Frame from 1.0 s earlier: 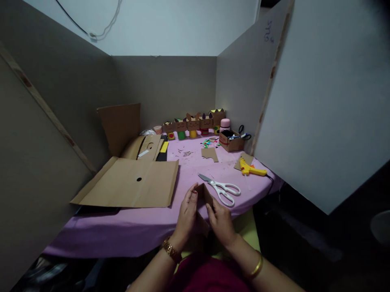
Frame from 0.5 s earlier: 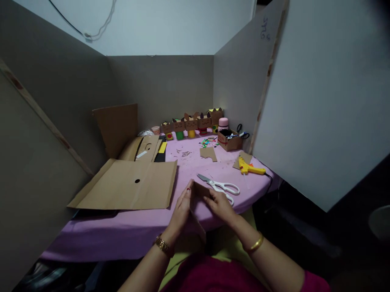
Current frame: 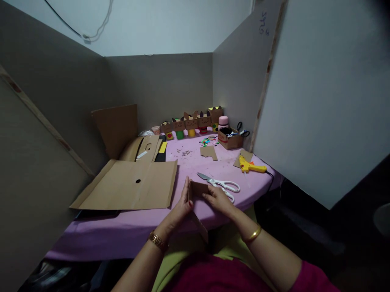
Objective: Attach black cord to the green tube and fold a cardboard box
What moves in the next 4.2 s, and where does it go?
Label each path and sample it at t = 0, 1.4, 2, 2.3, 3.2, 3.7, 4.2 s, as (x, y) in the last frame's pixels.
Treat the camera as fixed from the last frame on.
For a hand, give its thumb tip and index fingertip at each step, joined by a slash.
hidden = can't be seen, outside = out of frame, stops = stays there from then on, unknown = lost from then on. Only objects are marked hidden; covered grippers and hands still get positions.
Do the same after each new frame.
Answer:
left hand: (196, 205)/(188, 177) (186, 191)/(182, 180) (184, 192)/(185, 180) (186, 193)/(186, 181) (202, 208)/(183, 186) (206, 217)/(176, 192) (202, 208)/(177, 191)

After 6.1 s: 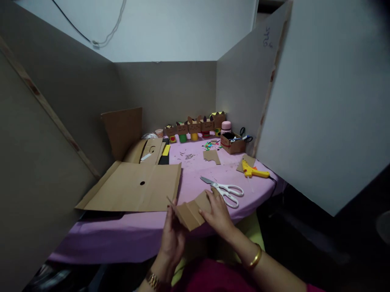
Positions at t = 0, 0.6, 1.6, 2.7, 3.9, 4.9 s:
creased brown cardboard strip: (192, 213) (198, 215) (205, 234) (214, 238) (212, 230) (202, 230)
left hand: (172, 207)/(178, 199) (175, 235)/(170, 219) (198, 230)/(181, 219) (183, 241)/(187, 233) (189, 236)/(194, 245) (182, 231)/(191, 235)
right hand: (201, 211)/(203, 192) (214, 212)/(212, 210) unknown

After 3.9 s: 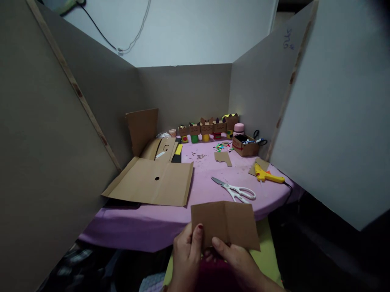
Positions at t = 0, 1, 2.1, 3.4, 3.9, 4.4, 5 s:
creased brown cardboard strip: (225, 225) (215, 224) (216, 219) (228, 226) (228, 225) (222, 226) (222, 238)
left hand: (204, 227)/(208, 236) (197, 222)/(204, 227) (199, 228)/(205, 228) (219, 236)/(220, 230) (209, 229)/(222, 237) (204, 231)/(208, 233) (207, 237)/(206, 253)
right hand: (213, 239)/(204, 258) (213, 234)/(210, 262) (212, 230)/(207, 241) unknown

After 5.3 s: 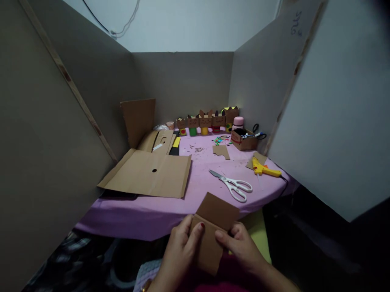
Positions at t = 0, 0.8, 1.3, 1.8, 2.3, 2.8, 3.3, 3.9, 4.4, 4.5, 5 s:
creased brown cardboard strip: (213, 228) (203, 215) (216, 215) (215, 217) (201, 231) (210, 243) (212, 216) (208, 221) (207, 224) (207, 224) (210, 227)
left hand: (203, 224)/(205, 229) (210, 232)/(200, 222) (210, 239)/(205, 224) (206, 237)/(213, 248) (200, 226)/(203, 226) (207, 237)/(210, 233) (189, 222)/(205, 219) (199, 225)/(201, 220) (197, 226)/(200, 219) (198, 226)/(200, 219) (200, 228)/(202, 220)
right hand: (218, 237)/(212, 227) (210, 240)/(204, 234) (222, 220)/(214, 219) (220, 224)/(212, 224) (209, 244)/(202, 230) (221, 219)/(216, 235) (219, 215)/(217, 226) (214, 223)/(214, 237) (218, 224)/(216, 236) (218, 224)/(214, 236) (216, 238)/(207, 238)

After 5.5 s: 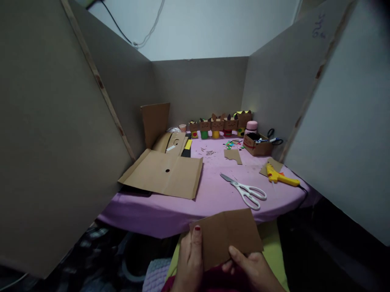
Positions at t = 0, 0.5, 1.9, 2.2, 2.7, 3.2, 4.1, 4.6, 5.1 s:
creased brown cardboard strip: (226, 236) (220, 232) (227, 232) (227, 227) (234, 224) (231, 223) (224, 227) (223, 227) (210, 217)
left hand: (199, 226)/(206, 230) (199, 221)/(207, 227) (214, 225)/(216, 229) (208, 220)/(209, 215) (223, 240)/(219, 210) (205, 215)/(210, 215) (218, 228)/(215, 223) (215, 228)/(212, 219) (206, 222)/(202, 216)
right hand: (229, 247)/(223, 272) (226, 244)/(221, 272) (226, 239)/(220, 245) (227, 233)/(222, 236) (227, 237)/(218, 228) (232, 233)/(223, 223) (227, 232)/(217, 231) (235, 224)/(226, 218) (248, 195)/(246, 190)

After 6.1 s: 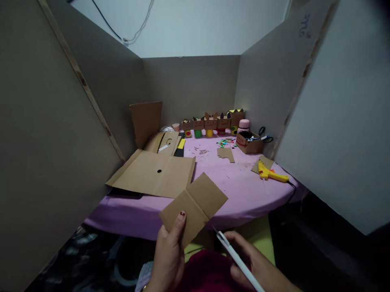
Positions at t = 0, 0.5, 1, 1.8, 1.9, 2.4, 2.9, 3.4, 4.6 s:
creased brown cardboard strip: (194, 207) (198, 210) (198, 210) (197, 211) (197, 211) (198, 212) (198, 212) (199, 214) (209, 206)
white-handled scissors: (230, 250) (229, 248) (228, 249) (228, 249) (228, 249) (227, 249) (227, 249) (224, 249) (230, 231)
left hand: (185, 213)/(183, 206) (190, 215)/(189, 209) (192, 215)/(190, 210) (191, 217)/(190, 211) (191, 217)/(190, 211) (192, 217)/(190, 211) (191, 218)/(189, 210) (191, 218)/(189, 210) (205, 208)/(205, 207)
right hand: (231, 275)/(220, 241) (227, 269)/(218, 238) (226, 268)/(218, 239) (227, 268)/(218, 239) (227, 270)/(218, 240) (228, 269)/(218, 241) (229, 274)/(219, 242) (226, 275)/(217, 248) (226, 243)/(222, 236)

